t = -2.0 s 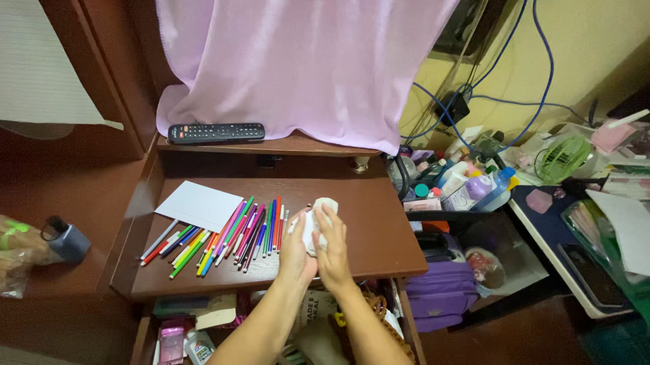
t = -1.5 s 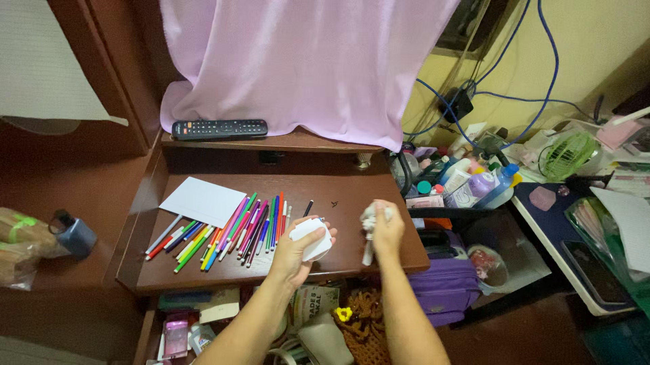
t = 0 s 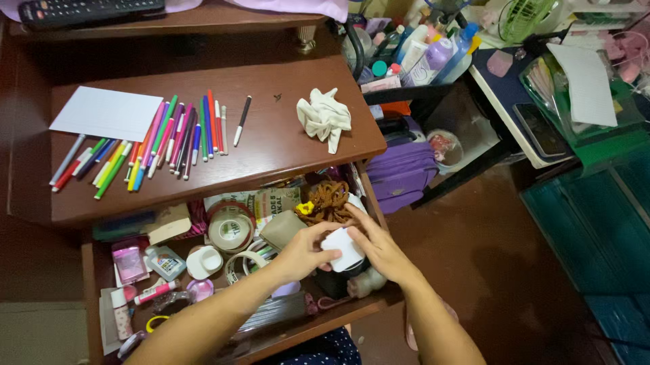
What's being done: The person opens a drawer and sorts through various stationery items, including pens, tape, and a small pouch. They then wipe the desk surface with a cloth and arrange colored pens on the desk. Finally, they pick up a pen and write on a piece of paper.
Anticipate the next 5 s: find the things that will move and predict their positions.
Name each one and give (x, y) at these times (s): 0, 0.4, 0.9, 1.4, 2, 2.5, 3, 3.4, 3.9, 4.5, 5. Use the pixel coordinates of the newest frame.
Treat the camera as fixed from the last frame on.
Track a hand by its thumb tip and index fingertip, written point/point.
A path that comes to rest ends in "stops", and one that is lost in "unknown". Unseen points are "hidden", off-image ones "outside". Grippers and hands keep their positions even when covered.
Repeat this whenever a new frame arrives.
small white square-lidded container: (342, 249) (319, 261) (296, 242) (285, 225) (287, 221) (291, 217) stops
brown crocheted pouch: (329, 206) (329, 206) (324, 218) (319, 206) (330, 205) (329, 205) (325, 207) (328, 210) stops
left hand: (340, 255)/(345, 229) (310, 265)/(319, 240) (288, 246)/(294, 221) (279, 229)/(282, 205) (280, 227)/(281, 203) (285, 223)/(288, 198) stops
right hand: (352, 232)/(348, 208) (339, 252)/(345, 215) (342, 207)/(340, 198) (341, 196)/(342, 177) (359, 195)/(357, 187) (352, 192)/(354, 187) (346, 189)/(350, 178) (348, 188)/(349, 178) (350, 187)/(350, 184) (363, 194)/(358, 173) (358, 195)/(354, 177)

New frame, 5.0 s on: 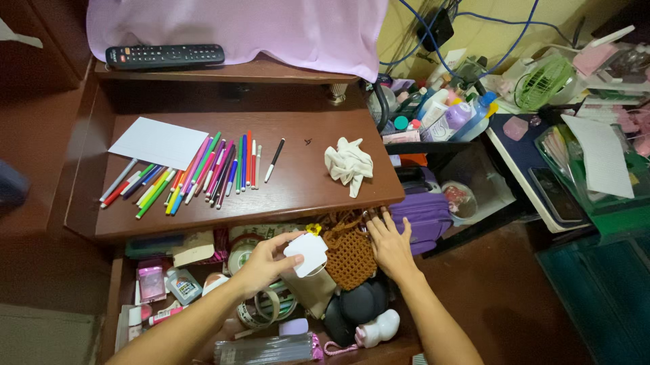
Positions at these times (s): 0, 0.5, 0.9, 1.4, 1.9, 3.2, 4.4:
small white square-lidded container: (306, 254) (309, 258) (305, 257) (310, 257) (304, 256) (295, 252) (321, 265)
left hand: (301, 259)/(306, 235) (303, 261)/(306, 238) (299, 261)/(304, 237) (304, 262)/(308, 238) (300, 260)/(304, 236) (289, 258)/(291, 234) (315, 269)/(321, 251)
right hand: (373, 239)/(370, 221) (365, 226)/(366, 215) (366, 232)/(365, 215) (373, 226)/(375, 212) (353, 247)/(350, 232) (338, 239)/(346, 222) (367, 291)/(364, 276)

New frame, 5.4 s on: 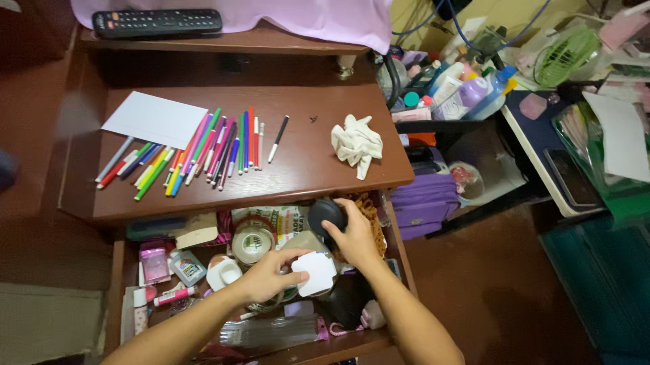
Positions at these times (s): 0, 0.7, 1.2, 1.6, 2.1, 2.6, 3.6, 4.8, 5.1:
small white square-lidded container: (314, 274) (304, 256) (300, 254) (307, 251) (314, 251) (270, 228) (264, 228) (246, 217) (215, 213)
black oval case: (326, 218) (308, 210) (295, 214) stops
black oval case: hidden hidden hidden hidden (362, 280) (323, 234) (315, 207) stops
beige zipper pouch: (303, 246) (303, 246) (303, 246) (303, 246) (303, 246) (303, 246) (285, 264) (278, 239) (240, 243)
left hand: (307, 278)/(316, 257) (296, 261)/(302, 240) (293, 258)/(299, 237) (301, 255)/(306, 234) (308, 255)/(313, 235) (267, 236)/(263, 213) (258, 235)/(258, 214) (241, 225)/(237, 203) (209, 224)/(198, 199)
right hand: (326, 224)/(337, 202) (322, 214)/(328, 204) (335, 236)/(336, 229) (357, 293)/(365, 270) (356, 297)/(365, 262) (312, 253)/(324, 217) (300, 267)/(310, 230) (302, 261)/(296, 215) (252, 251)/(268, 212)

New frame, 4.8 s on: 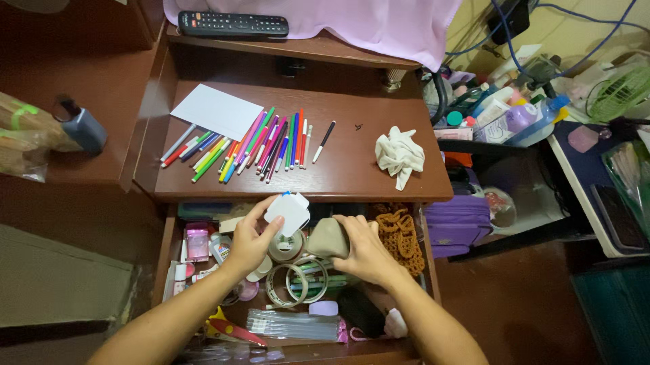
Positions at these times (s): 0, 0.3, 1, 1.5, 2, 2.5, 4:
small white square-lidded container: (287, 214) (263, 206) (268, 233) (269, 227) (283, 236) (375, 269) (406, 319)
beige zipper pouch: (328, 239) (291, 237) (284, 229) (290, 221) stops
white and pink paw-shaped item: (396, 323) (396, 323) (396, 323) (396, 323) (396, 323) (396, 323) (450, 284)
left hand: (282, 220)/(281, 199) (256, 215)/(249, 190) (260, 235)/(262, 218) (260, 229)/(262, 211) (274, 240)/(276, 221) (366, 272)/(368, 257) (399, 317)/(395, 306)
right hand: (335, 264)/(334, 219) (289, 247)/(308, 212) (289, 278)/(290, 222) (293, 242)/(296, 221) (325, 244)/(333, 243) (389, 263)/(385, 251) (424, 300)/(432, 278)

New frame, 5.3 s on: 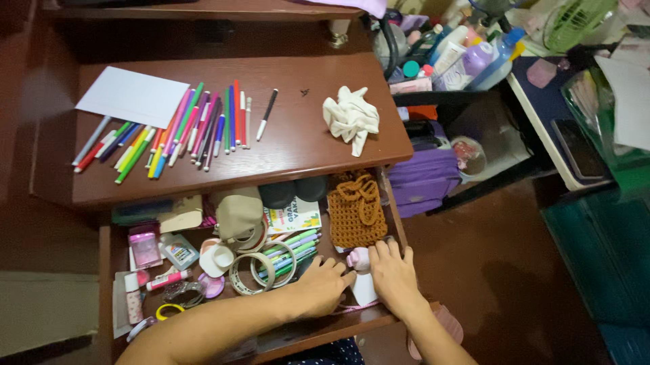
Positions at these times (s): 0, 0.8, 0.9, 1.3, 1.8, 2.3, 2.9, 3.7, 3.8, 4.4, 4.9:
white and pink paw-shaped item: (361, 260) (327, 269) stops
yellow pencil: hidden hidden hidden hidden hidden (277, 237) (277, 237) (293, 269) (292, 268) (307, 240) (309, 229)
thin white tape roll: (273, 265) (273, 265) (273, 265) (273, 265) (273, 265) (268, 268) (253, 284) stops
left hand: (341, 300)/(351, 276) (271, 255)/(271, 244) (267, 255)/(265, 248) (263, 254)/(260, 250) (266, 240)/(266, 226) (273, 284)/(279, 252) (260, 266)/(269, 250) (282, 243)/(275, 241) (285, 243)/(279, 240) (289, 242)/(286, 239) (287, 242)/(286, 237)
right hand: (376, 265)/(374, 248) (299, 234)/(299, 229) (295, 228)/(295, 225) (291, 223)/(291, 219) (298, 229)/(296, 224) (298, 261)/(285, 229) (303, 237)/(301, 233) (319, 251)/(308, 246) (319, 254)/(308, 250) (320, 247)/(319, 240) (318, 241)/(319, 235)

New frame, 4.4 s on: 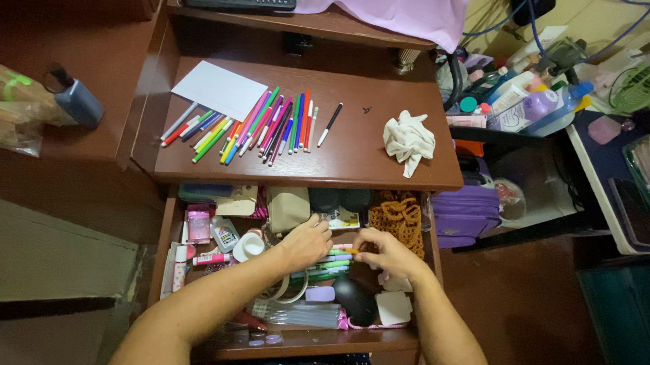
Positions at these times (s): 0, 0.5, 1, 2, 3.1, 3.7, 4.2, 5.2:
yellow pencil: (347, 250) (349, 241) (349, 232) (372, 217) (343, 236) (353, 230) (352, 236) (341, 236)
left hand: (324, 249)/(321, 246) (322, 249)/(321, 244) (323, 251)/(318, 249) (291, 263)/(297, 248) (278, 238)/(276, 234) (287, 263)/(283, 257) (289, 264)/(282, 259) (269, 256)/(264, 249)
right hand: (356, 260)/(356, 253) (354, 254)/(355, 248) (355, 250)/(356, 245) (361, 219)/(362, 214) (369, 219)/(366, 219) (306, 251)/(304, 237) (304, 239)/(303, 234) (296, 251)/(295, 248)

